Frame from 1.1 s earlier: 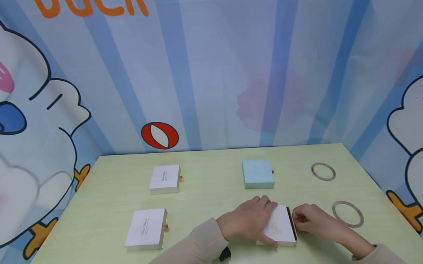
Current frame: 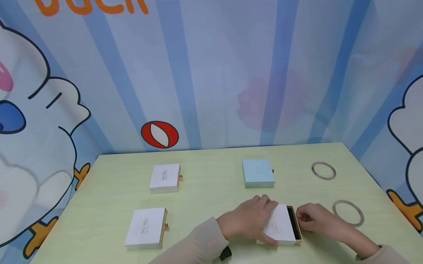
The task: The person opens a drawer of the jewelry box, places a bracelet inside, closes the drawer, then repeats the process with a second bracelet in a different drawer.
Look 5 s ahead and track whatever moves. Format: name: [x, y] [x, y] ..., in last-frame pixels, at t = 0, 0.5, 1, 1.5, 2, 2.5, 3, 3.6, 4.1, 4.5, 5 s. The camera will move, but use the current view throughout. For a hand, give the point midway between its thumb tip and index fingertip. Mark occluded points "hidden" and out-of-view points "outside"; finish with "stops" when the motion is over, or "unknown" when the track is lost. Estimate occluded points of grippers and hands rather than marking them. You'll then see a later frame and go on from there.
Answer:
right hand: [292, 218] [293, 218] [293, 217] [295, 218] [296, 218] [297, 217] [298, 217] [300, 217] [302, 217] stops

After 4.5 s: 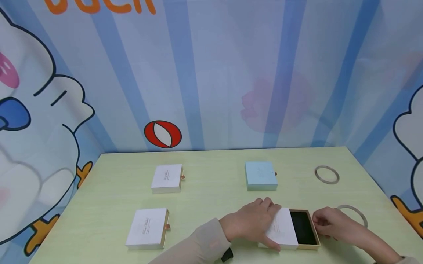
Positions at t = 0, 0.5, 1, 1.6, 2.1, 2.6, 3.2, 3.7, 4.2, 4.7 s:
right hand: [306, 221] [307, 222] [307, 222] [309, 222] [312, 222] [313, 222] stops

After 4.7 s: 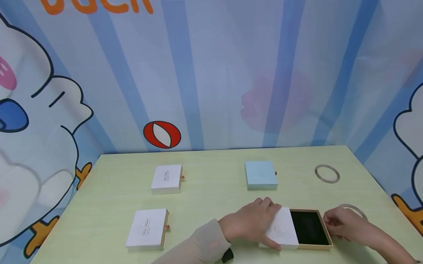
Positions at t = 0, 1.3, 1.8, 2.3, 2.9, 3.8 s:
right hand: [316, 221] [317, 215] [322, 204] [331, 201] [338, 206] [336, 208]

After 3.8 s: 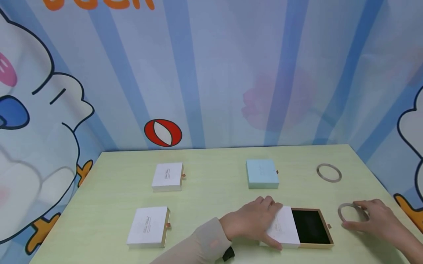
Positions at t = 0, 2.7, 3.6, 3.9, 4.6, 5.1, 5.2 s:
gray bangle bracelet: [354, 216] [354, 215] [352, 214] [350, 213] [344, 213] [340, 213] [338, 213]
right hand: [338, 207] [339, 208] [335, 207] [334, 206] [328, 205] [323, 206] [322, 206]

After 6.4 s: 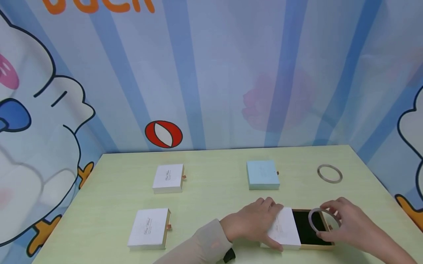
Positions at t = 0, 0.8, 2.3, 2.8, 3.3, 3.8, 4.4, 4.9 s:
gray bangle bracelet: [324, 221] [318, 225] [310, 226] [309, 226] stops
right hand: [309, 213] [303, 217] [296, 218] [295, 219] [295, 218] [294, 218] [294, 219] [297, 215]

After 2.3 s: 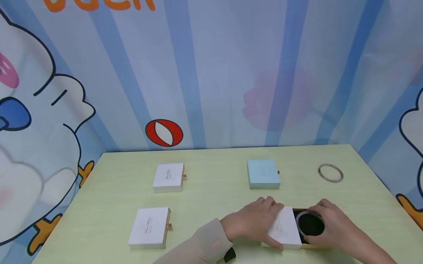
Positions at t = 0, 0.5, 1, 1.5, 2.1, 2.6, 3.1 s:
right hand: [297, 217] [296, 218] [295, 217] [295, 218] [295, 218] [298, 214] [304, 207]

